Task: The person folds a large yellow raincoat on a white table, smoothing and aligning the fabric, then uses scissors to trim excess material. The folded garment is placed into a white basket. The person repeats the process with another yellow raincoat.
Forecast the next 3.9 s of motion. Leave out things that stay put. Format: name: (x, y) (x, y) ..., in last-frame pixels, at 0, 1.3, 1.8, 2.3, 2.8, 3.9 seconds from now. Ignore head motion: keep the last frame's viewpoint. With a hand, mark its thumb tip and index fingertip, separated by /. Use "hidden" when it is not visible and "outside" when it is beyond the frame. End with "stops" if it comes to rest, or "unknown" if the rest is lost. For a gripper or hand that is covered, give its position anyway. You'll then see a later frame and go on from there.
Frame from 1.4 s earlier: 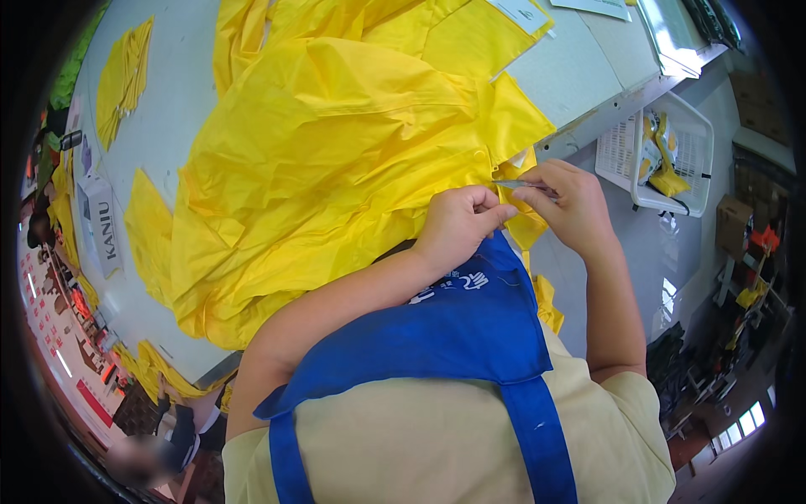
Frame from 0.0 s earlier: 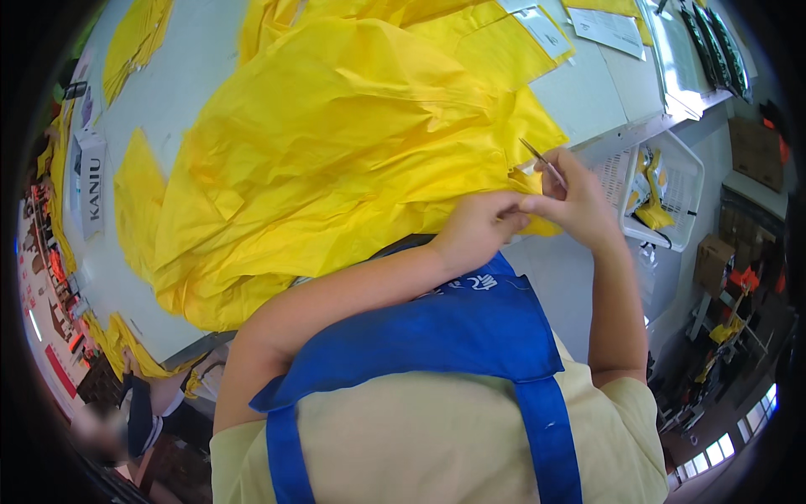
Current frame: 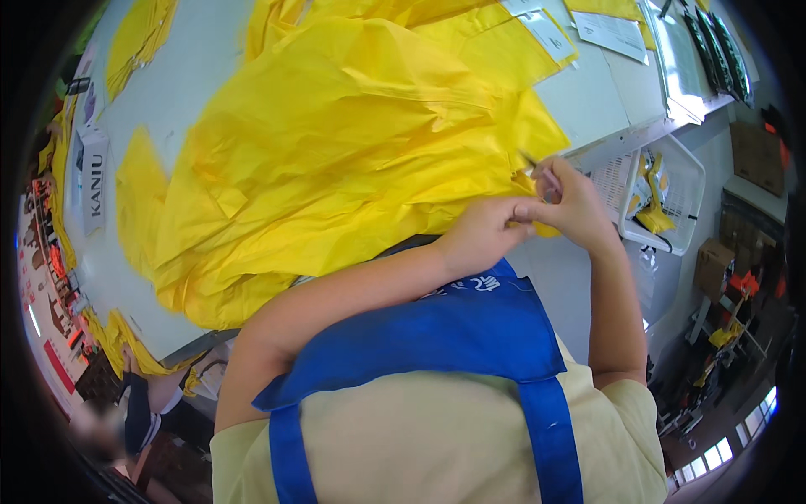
large yellow raincoat: (346, 157) (297, 180) (266, 216) (219, 293) (230, 298) (214, 323)
small metal thread scissors: (540, 170) (339, 193) (359, 165) (258, 340) (270, 351) (259, 349)
left hand: (531, 226)/(534, 218) (265, 237)/(261, 235) (246, 285)/(237, 281) (262, 340)/(251, 338) (256, 326)/(266, 314) (251, 354)/(246, 352)
right hand: (532, 199)/(541, 187) (345, 206)/(347, 192) (357, 177)/(368, 163) (262, 331)/(246, 336) (273, 339)/(253, 347) (258, 342)/(245, 346)

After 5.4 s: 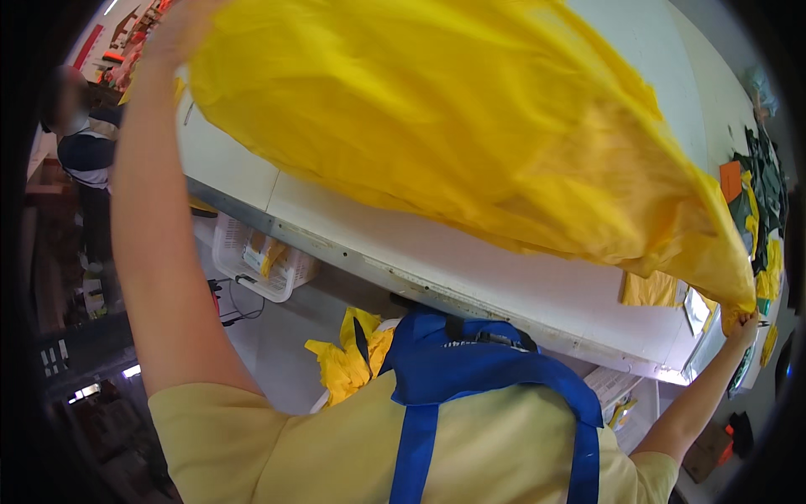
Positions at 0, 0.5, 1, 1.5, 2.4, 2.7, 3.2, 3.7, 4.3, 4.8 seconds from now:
large yellow raincoat: (466, 126) (507, 210) (498, 194) (566, 161) (595, 160) (628, 96) (552, 72) (565, 76) (550, 114) (559, 109)
left hand: outside (284, 205)/(298, 213) (270, 182)/(275, 182) (158, 55)/(172, 51) (121, 66)/(133, 58) (72, 86)/(82, 74) unknown
right hand: (751, 311)/(747, 306) (687, 334)/(684, 331) (692, 288)/(686, 285) (773, 258)/(768, 254) (699, 249)/(702, 230) unknown

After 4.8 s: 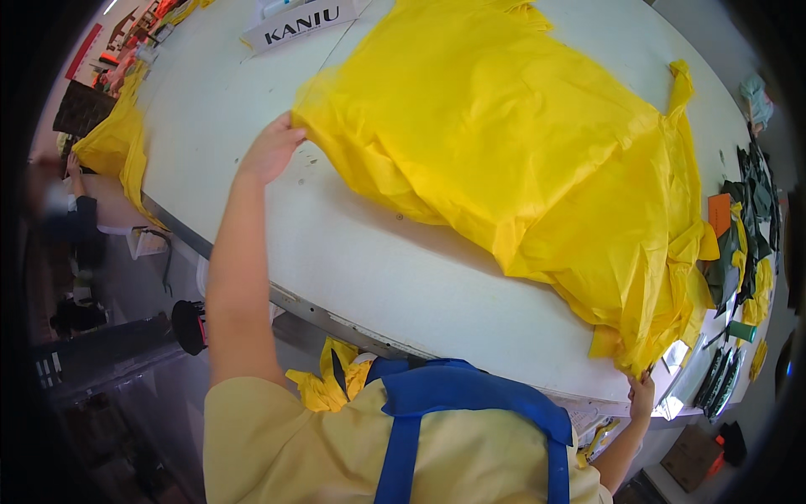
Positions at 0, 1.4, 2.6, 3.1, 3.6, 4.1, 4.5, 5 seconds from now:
large yellow raincoat: (523, 164) (482, 216) (497, 229) (545, 243) (545, 255) (541, 267) (553, 297) (553, 273)
left hand: (317, 138)/(325, 125) (222, 228)/(232, 216) (363, 200)/(350, 170) (397, 212)/(383, 179) (402, 201)/(390, 164) (527, 398)/(564, 376) (526, 398)/(555, 383) (515, 367)/(522, 348)
right hand: (635, 372)/(635, 367) (665, 389)/(659, 394) (669, 325)/(679, 309) (690, 340)/(688, 341) (678, 315)/(680, 307) (594, 443)/(593, 438) (610, 486)/(624, 472) (653, 362)/(666, 361)

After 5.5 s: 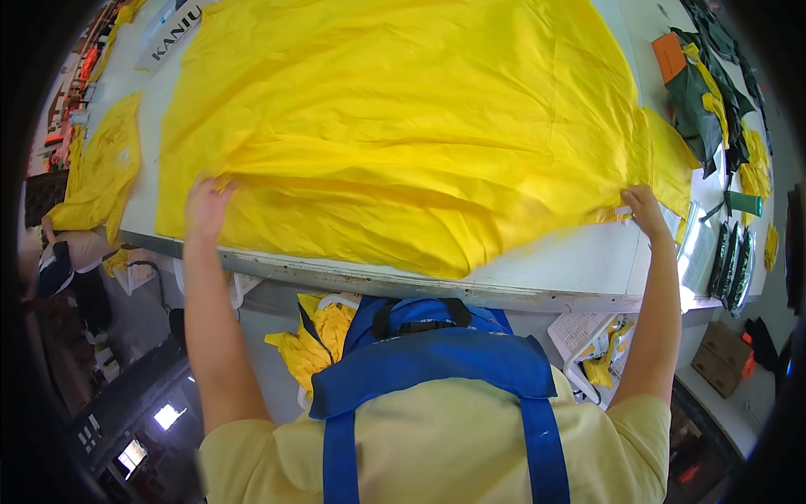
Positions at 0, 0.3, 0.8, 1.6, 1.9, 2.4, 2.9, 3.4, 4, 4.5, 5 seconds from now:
large yellow raincoat: (409, 126) (379, 126) (238, 186) (239, 203) (235, 211) (260, 197) (339, 176) (380, 168) (279, 219) (245, 245) (305, 190)
small metal thread scissors: (648, 245) (651, 253) (651, 253) (651, 253) (651, 253) (651, 253) (651, 253) (647, 252) (412, 285) (354, 312) (561, 294)
left hand: (217, 179)/(222, 164) (198, 200)/(208, 187) (326, 314)/(315, 306) (326, 310)/(315, 247) (316, 330)/(288, 253) (312, 279)/(291, 267) (323, 269)/(317, 269) (351, 271)/(342, 262) (378, 280)/(345, 299) (370, 297)/(335, 317) (290, 239)/(271, 233)
right hand: (622, 200)/(621, 196) (573, 177)/(585, 157) (399, 221)/(365, 205) (428, 228)/(428, 215) (436, 228)/(442, 224) (431, 270)/(430, 253) (534, 221)/(541, 202) (644, 257)/(647, 255) (464, 261)/(441, 200) (397, 311)/(403, 272) (553, 191)/(550, 174)

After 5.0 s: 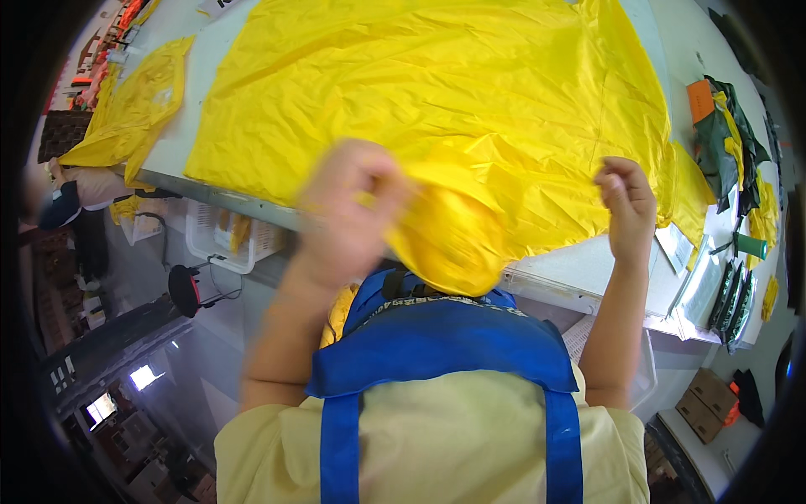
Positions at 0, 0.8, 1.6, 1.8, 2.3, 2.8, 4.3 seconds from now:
large yellow raincoat: (435, 120) (412, 121) (396, 126) (400, 123) (387, 101) (385, 72) (404, 103)
small metal thread scissors: (609, 273) (646, 293) stops
left hand: (389, 171)/(375, 157) (307, 113)/(300, 116) (272, 170)/(272, 178) (274, 153)/(278, 160) (308, 88)/(298, 75) (272, 30)/(252, 32) (272, 147)/(268, 156)
right hand: (609, 185)/(606, 171) (458, 228)/(463, 176) (505, 199)/(531, 174) (507, 200)/(530, 175) (509, 206)/(528, 179) (510, 214)/(532, 193) (505, 205)/(525, 177)

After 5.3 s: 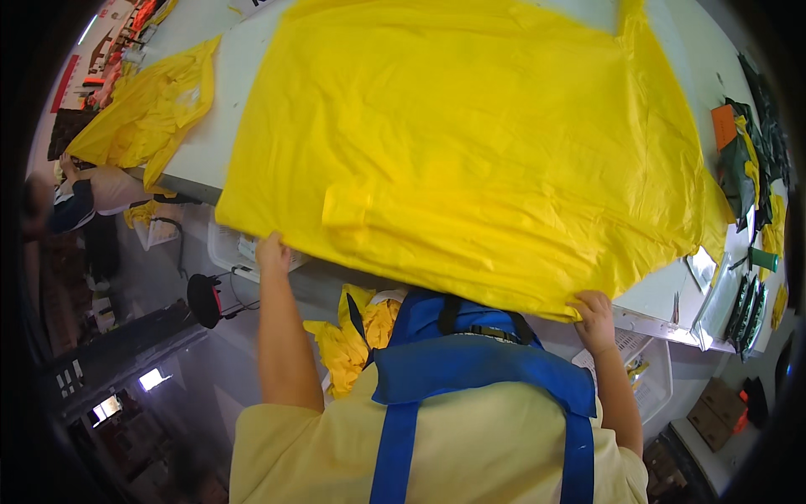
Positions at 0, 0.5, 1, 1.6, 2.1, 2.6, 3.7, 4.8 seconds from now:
large yellow raincoat: (466, 151) (461, 137) (498, 144) (515, 150) (473, 151) (427, 143) (459, 130) (540, 108)
left hand: (276, 229)/(276, 227) (319, 112)/(308, 100) (537, 235)/(553, 223) (499, 239)/(509, 223) (488, 197)/(483, 161) (339, 121)/(332, 112) (417, 70)/(419, 43) (595, 113)/(596, 86)
right hand: (579, 317)/(574, 303) (622, 157)/(632, 156) (659, 227)/(664, 226) (656, 232)/(655, 243) (640, 205)/(645, 191) (579, 197)/(579, 172) (574, 205)/(578, 180) (626, 15)/(621, 10)

